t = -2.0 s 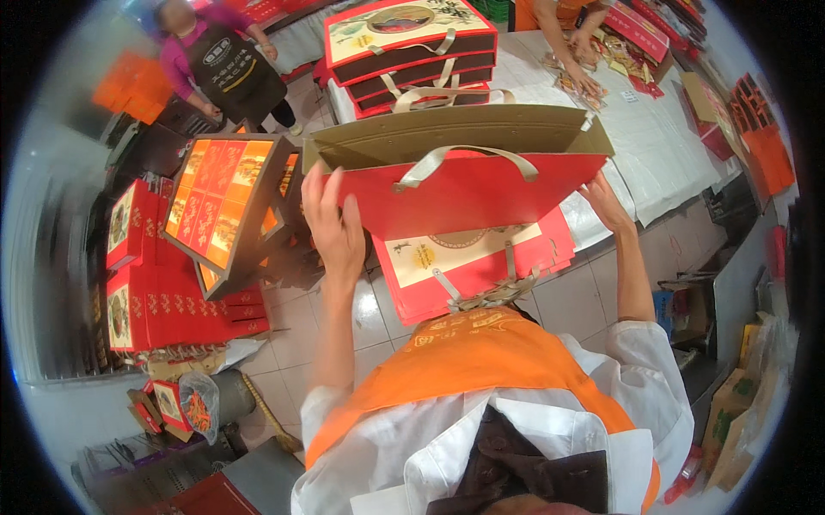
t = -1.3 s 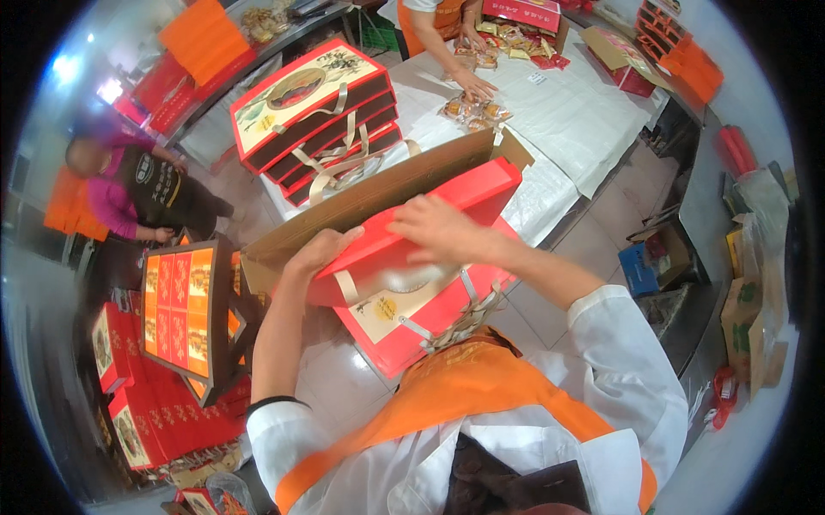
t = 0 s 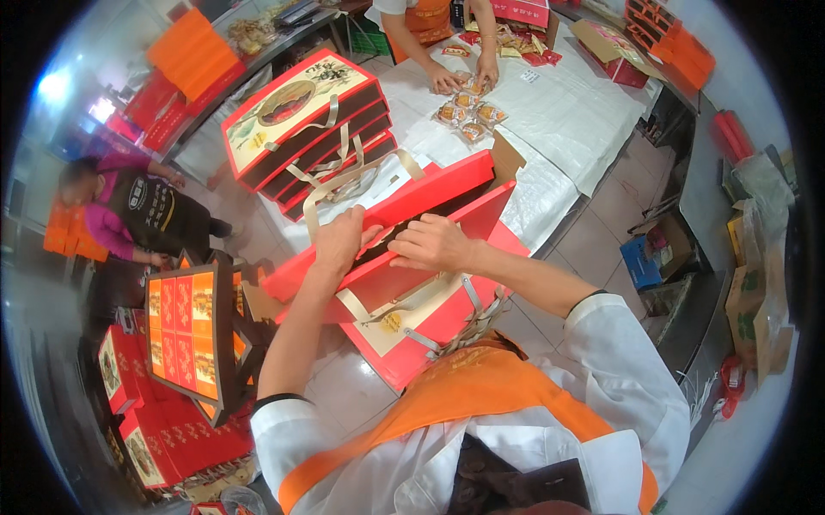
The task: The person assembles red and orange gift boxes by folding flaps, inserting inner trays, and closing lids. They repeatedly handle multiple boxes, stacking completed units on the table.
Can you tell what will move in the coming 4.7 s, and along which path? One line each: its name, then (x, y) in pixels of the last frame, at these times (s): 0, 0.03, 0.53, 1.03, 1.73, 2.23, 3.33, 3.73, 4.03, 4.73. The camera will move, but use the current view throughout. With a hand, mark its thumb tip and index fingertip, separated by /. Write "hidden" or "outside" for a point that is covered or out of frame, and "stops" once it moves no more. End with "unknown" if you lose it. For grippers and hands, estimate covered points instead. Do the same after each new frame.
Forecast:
red gift box with ribbon handles: (393, 238) (393, 238) (397, 245) (401, 253) (406, 254) (406, 259) (400, 251) (392, 257) (393, 254) (403, 251)
left hand: (379, 229)/(355, 220) (380, 228)/(357, 220) (386, 221)/(376, 211) (391, 223)/(379, 217) (401, 224)/(390, 217) (404, 228)/(391, 223) (394, 228)/(386, 214) (253, 306)/(248, 289) (288, 302)/(270, 280) (278, 293)/(270, 283)
right hand: (395, 265)/(403, 249) (395, 264)/(403, 248) (519, 143)/(513, 124) (487, 180)/(477, 164) (496, 164)/(496, 158) (498, 170)/(500, 160) (413, 217)/(410, 204) (404, 223)/(406, 209) (402, 219)/(403, 204) (403, 215)/(403, 198)

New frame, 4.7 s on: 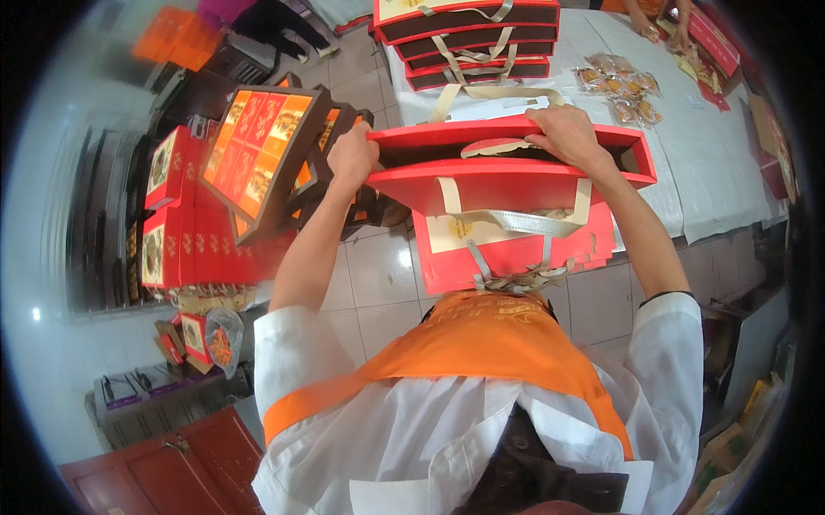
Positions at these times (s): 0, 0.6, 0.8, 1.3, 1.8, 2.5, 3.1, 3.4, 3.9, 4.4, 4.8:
red gift box with ribbon handles: (505, 170) (502, 172) (501, 173) (506, 174) (500, 190) (507, 187) (507, 187) (507, 187) (507, 187) (465, 188) (474, 183)
brown tray of red and orange packs: (262, 154) (262, 154) (262, 154) (262, 154) (262, 154) (277, 169) (317, 166) (309, 156) (553, 354) (525, 357) (512, 347)
left hand: (368, 143)/(365, 131) (375, 157)/(370, 148) (378, 181)/(382, 175) (376, 185)/(376, 181) (380, 246)/(355, 229) (355, 210)/(370, 210) (240, 238)/(259, 230) (265, 272)/(274, 253) (413, 297)/(414, 272) (437, 255)/(457, 244) (426, 214)/(433, 223)
right hand: (529, 137)/(537, 122) (532, 140)/(542, 125) (532, 140)/(541, 125) (547, 148)/(544, 134) (539, 262)/(536, 258) (354, 176)/(372, 158) (400, 157)/(410, 142) (421, 196)/(426, 166) (565, 432)/(575, 405) (533, 436)/(533, 417) (530, 420)/(525, 406)

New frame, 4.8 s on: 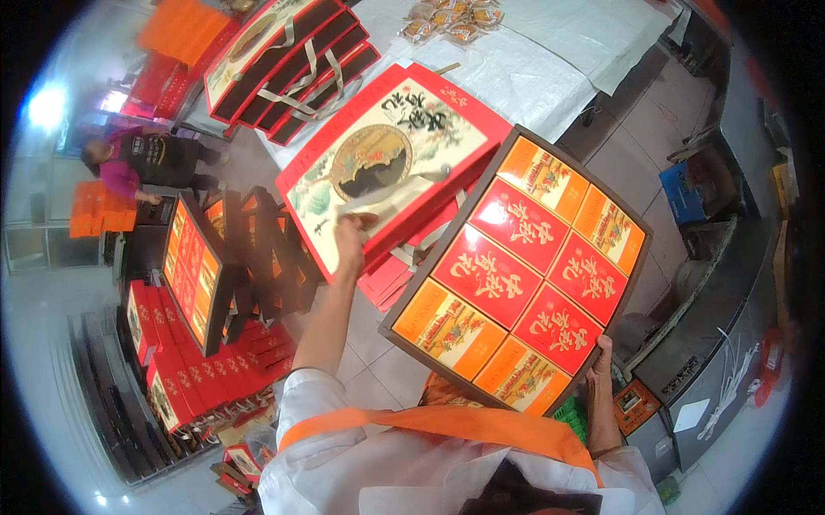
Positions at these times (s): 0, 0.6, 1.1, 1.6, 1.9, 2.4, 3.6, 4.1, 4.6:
red gift box with ribbon handles: (384, 165) (385, 148) (375, 162) (381, 167) (380, 162) (379, 163) (387, 160) stops
brown tray of red and orange packs: (522, 277) (499, 254) (497, 249) (488, 249) (490, 240) (491, 242) (487, 245) (490, 248) (490, 252)
left hand: (360, 216)/(372, 221) (325, 179)/(342, 198) (391, 210)/(402, 219) (337, 275)/(349, 269) (343, 275)/(356, 265) (348, 284)/(360, 270) (358, 276)/(361, 267) (355, 279)/(357, 269) (361, 291)/(362, 279)
right hand: (599, 336)/(583, 328) (564, 319)/(547, 306) (557, 303)/(538, 301) (469, 92)/(471, 88) (444, 98)/(456, 110) (466, 105)/(473, 102) (498, 105)/(494, 106) (472, 97)/(478, 103) (475, 100)/(472, 113)

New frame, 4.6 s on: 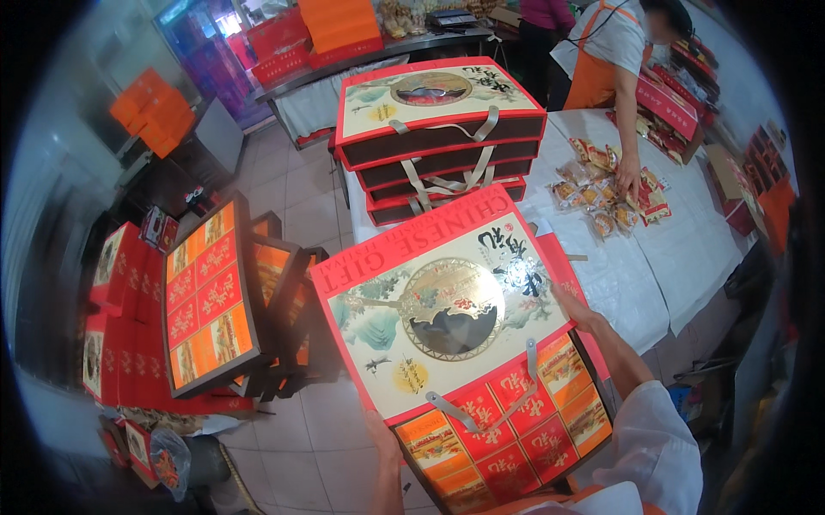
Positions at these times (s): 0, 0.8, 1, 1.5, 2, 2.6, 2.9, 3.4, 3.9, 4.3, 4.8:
red gift box with ribbon handles: (446, 304) (446, 304) (447, 329) (468, 338) (494, 375) (497, 393) (501, 358) (498, 360) (491, 358) (493, 414) (503, 423)
brown tray of red and orange packs: (503, 431) (503, 431) (510, 432) (508, 444) (514, 458) (500, 386) (517, 341) (496, 342) (493, 332) (479, 423) (516, 489)
left hand: (370, 410)/(371, 395) (369, 379)/(359, 368) (382, 407)/(375, 400) (383, 400)/(383, 392) (396, 431)/(390, 416) (342, 377)/(346, 383) (407, 355)/(376, 304) (517, 326)/(501, 324) (531, 397)/(503, 370) (467, 476)/(476, 456) (376, 454)/(382, 443)
right hand: (553, 286)/(540, 291) (556, 293)/(558, 284) (562, 296)/(558, 290) (580, 330)/(564, 335) (624, 374)/(606, 370) (648, 316)/(645, 327) (648, 310)/(645, 317) (652, 298)/(643, 294) (644, 313)/(658, 265) (619, 408)/(614, 321) (632, 386)/(609, 393)

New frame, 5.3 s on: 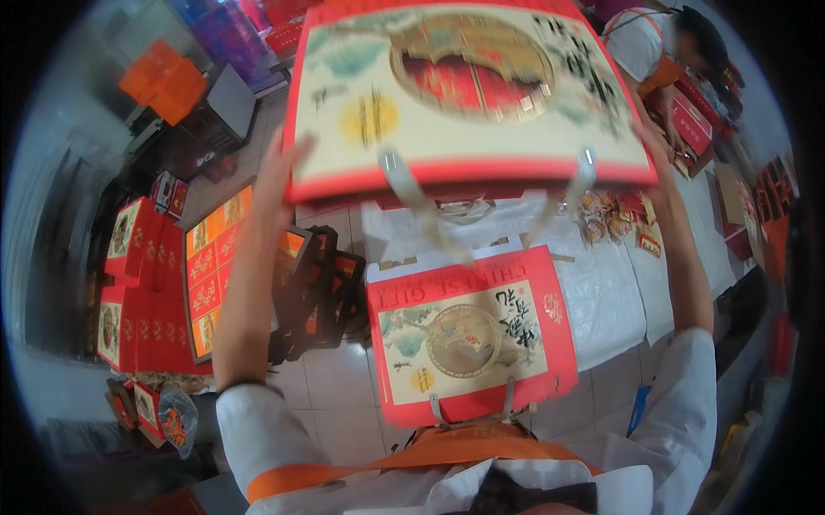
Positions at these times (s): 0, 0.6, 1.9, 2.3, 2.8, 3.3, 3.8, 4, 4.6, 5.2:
red gift box with ribbon handles: (467, 97) (449, 101) stops
brown tray of red and orange packs: (470, 193) hidden (447, 120) stops
red gift box with ribbon handles: (467, 337) (467, 337) (467, 403) (454, 368) (428, 379) (429, 370) (417, 366) (418, 352) (422, 378) (414, 385)
left hand: (310, 146)/(306, 128) (355, 229)/(340, 218) (343, 410)/(338, 393) (359, 386)/(307, 364) (423, 354)/(396, 340) (423, 346)/(395, 342) (280, 359)/(266, 334) (298, 348)/(278, 318) (306, 362)/(284, 320) (327, 384)/(319, 337)
right hand: (638, 135)/(614, 128) (567, 214)/(571, 204) (673, 305)/(669, 287) (664, 316)/(658, 291) (634, 301)/(619, 282) (572, 302)/(588, 245) (583, 278)/(598, 229) (581, 275)/(594, 226) (586, 283)/(592, 231) (576, 324)/(556, 278)

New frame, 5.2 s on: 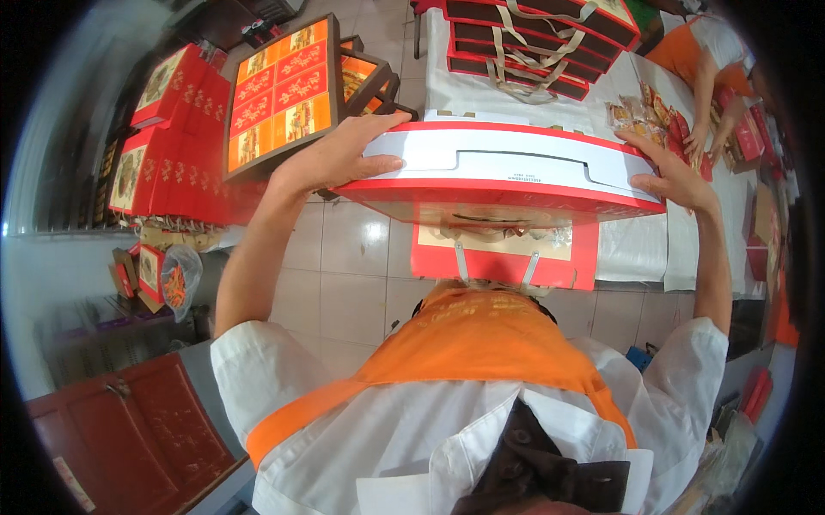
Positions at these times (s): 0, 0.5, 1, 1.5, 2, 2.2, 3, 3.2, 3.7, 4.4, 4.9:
red gift box with ribbon handles: (496, 174) (502, 171) (537, 206) (548, 198) (548, 209) (544, 210) (528, 211) (535, 210) (547, 212) (564, 211) (552, 204)
left hand: (397, 164)/(399, 120) (390, 131)/(393, 95) (279, 159)/(327, 145) (381, 171)/(365, 139) (517, 215)/(493, 213) (528, 201)/(509, 206) (544, 264)/(561, 244) (541, 245)/(555, 222) (550, 239)/(559, 226) (545, 202)/(573, 187) (576, 193)/(587, 173)
right hand: (638, 183)/(626, 138) (630, 159)/(622, 127) (695, 220)/(671, 213) (654, 243)/(655, 202) (646, 256)/(648, 226) (649, 242)/(650, 224) (605, 249)/(620, 239) (608, 249)/(617, 244) (572, 252)/(582, 233) (547, 244)/(575, 235) (567, 236)/(586, 224)

